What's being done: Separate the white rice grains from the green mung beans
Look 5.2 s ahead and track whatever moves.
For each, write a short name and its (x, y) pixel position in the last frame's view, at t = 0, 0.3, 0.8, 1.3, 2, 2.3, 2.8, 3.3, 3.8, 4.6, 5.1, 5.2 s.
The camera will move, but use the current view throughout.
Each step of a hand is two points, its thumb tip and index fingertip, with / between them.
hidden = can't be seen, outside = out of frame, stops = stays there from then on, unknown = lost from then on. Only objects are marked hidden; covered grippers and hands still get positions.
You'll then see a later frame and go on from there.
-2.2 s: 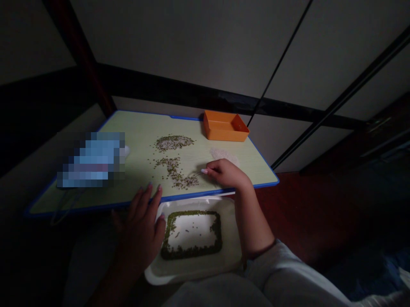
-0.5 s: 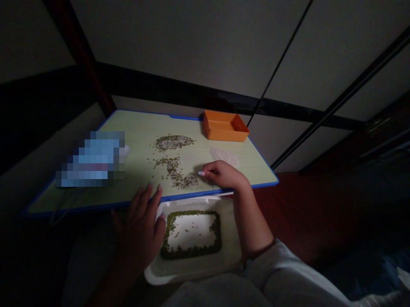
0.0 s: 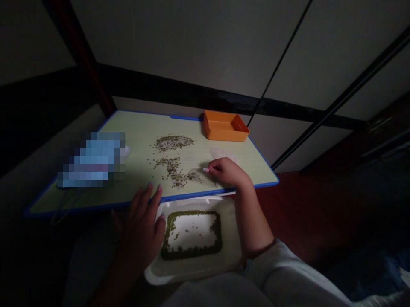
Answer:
clear plastic protractor: (204, 176) (202, 172) (210, 160) (196, 153) (194, 158) (194, 158) (199, 157) (205, 159) (211, 160) (205, 150) (201, 155) (201, 156)
right hand: (205, 170)/(214, 177) (203, 167)/(211, 175) (216, 157)/(216, 164) (202, 149)/(204, 156) (196, 154)/(199, 158) (195, 154)/(199, 158) (202, 153)/(204, 158) (208, 156)/(211, 159) (213, 158)/(216, 161) (209, 148)/(212, 152) (202, 155)/(206, 156) (202, 155)/(206, 157)

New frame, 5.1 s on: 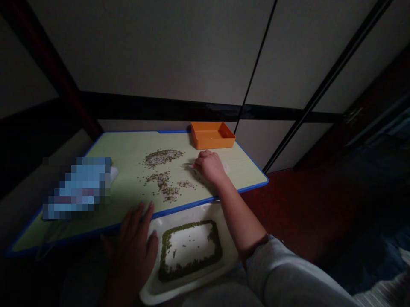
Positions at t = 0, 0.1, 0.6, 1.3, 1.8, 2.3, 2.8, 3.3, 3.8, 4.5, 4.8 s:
clear plastic protractor: (191, 166) (191, 167) (196, 175) (192, 173) (196, 172) (200, 173) (198, 175) (201, 173) (197, 177) (198, 175) (201, 174)
right hand: (192, 166)/(196, 166) (192, 166)/(197, 167) (197, 174)/(202, 176) (194, 169)/(198, 173) (199, 169)/(202, 173) (202, 169)/(206, 173) (201, 170)/(205, 175) (204, 169)/(208, 174) (201, 172)/(205, 177) (201, 171)/(205, 177) (205, 171)/(208, 176)

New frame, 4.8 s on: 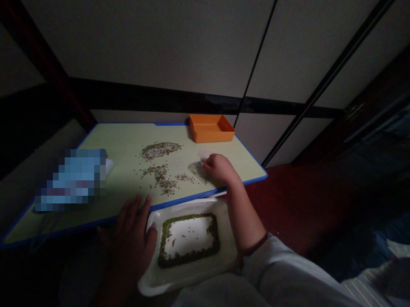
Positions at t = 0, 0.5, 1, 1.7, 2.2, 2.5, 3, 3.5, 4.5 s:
clear plastic protractor: (199, 168) (197, 157) (192, 168) (199, 175) (206, 166) (207, 170) (208, 173) (207, 179) (209, 171)
right hand: (203, 164)/(207, 170) (202, 154)/(204, 158) (192, 167)/(196, 168) (197, 173)/(202, 175) (212, 162)/(211, 164) (211, 165)/(212, 168) (213, 168)/(213, 171) (212, 174)/(211, 175) (214, 165)/(214, 170)

